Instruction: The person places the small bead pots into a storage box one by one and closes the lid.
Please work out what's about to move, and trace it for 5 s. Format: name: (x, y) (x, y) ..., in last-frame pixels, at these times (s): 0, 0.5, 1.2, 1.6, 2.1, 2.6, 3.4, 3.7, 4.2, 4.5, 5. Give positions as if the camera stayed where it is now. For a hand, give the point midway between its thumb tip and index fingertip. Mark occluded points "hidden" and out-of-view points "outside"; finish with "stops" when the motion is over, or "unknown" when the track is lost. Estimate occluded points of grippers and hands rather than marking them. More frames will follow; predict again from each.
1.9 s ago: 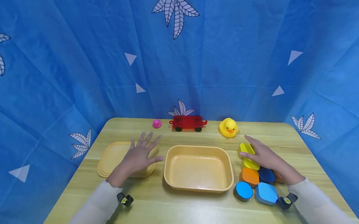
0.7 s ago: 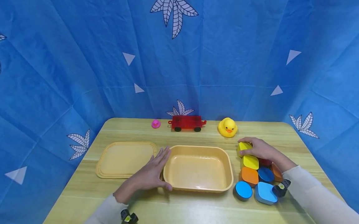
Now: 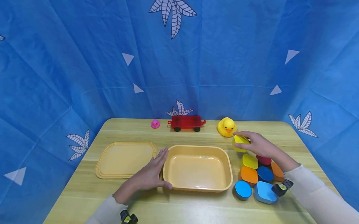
yellow square bead pot: (241, 142) (224, 143) (195, 154) (185, 160) (180, 162) stops
right hand: (234, 139) (218, 141) (190, 153) (180, 158) (175, 160) (179, 159) (182, 156) (188, 155) (205, 154) (217, 156) (244, 152)

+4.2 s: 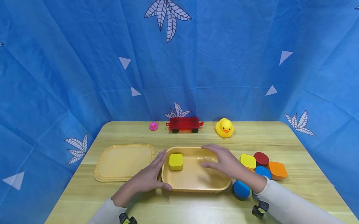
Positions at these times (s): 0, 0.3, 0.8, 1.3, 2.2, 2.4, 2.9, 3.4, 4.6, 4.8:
orange square bead pot: (277, 171) (277, 171) (277, 171) (277, 171) (277, 171) (277, 171) (277, 171) (281, 168) (249, 153) (241, 152)
right hand: (202, 155) (214, 156) (241, 152) (266, 155) (273, 167) (273, 167) (273, 167) (278, 163) (247, 149) (239, 149)

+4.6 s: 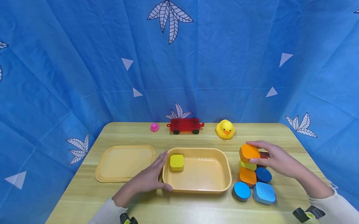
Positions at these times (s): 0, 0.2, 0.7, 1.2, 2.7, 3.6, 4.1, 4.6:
orange square bead pot: (250, 154) (242, 153) (220, 154) (206, 159) (193, 162) stops
right hand: (247, 150) (240, 150) (219, 152) (204, 156) (192, 160) (194, 160) (201, 159) (210, 161)

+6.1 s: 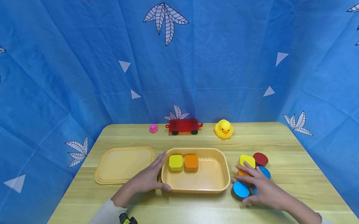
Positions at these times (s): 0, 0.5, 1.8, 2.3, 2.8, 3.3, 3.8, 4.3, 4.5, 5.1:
blue round bead pot: (241, 191) (241, 191) (234, 167) (214, 162) (205, 162) (201, 163) stops
right hand: (236, 187) (236, 189) (231, 165) (212, 159) (203, 161) (199, 162) (199, 162) (200, 160) (202, 159) (211, 155)

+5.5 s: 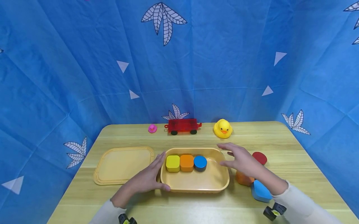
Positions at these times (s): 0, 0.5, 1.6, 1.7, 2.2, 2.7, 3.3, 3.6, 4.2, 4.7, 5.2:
red round bead pot: (260, 157) (260, 157) (259, 157) (259, 157) (260, 155) (255, 149) (232, 150) (223, 153) (215, 159) (214, 161) (214, 162)
right hand: (219, 153) (238, 152) (253, 156) (253, 156) (255, 154) (250, 146) (230, 148) (221, 150) (213, 156) (211, 160) (211, 159)

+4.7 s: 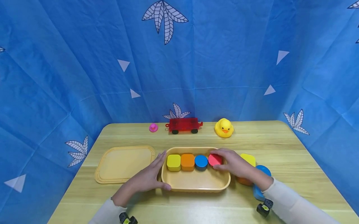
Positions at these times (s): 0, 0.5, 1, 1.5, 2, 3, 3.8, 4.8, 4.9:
blue round bead pot: (264, 170) (264, 170) (264, 170) (264, 170) (264, 170) (262, 173) (264, 171) (244, 160) (240, 159)
right hand: (212, 159) (212, 159) (223, 153) (240, 157) (256, 162) (261, 170) (265, 167) (247, 156) (242, 156)

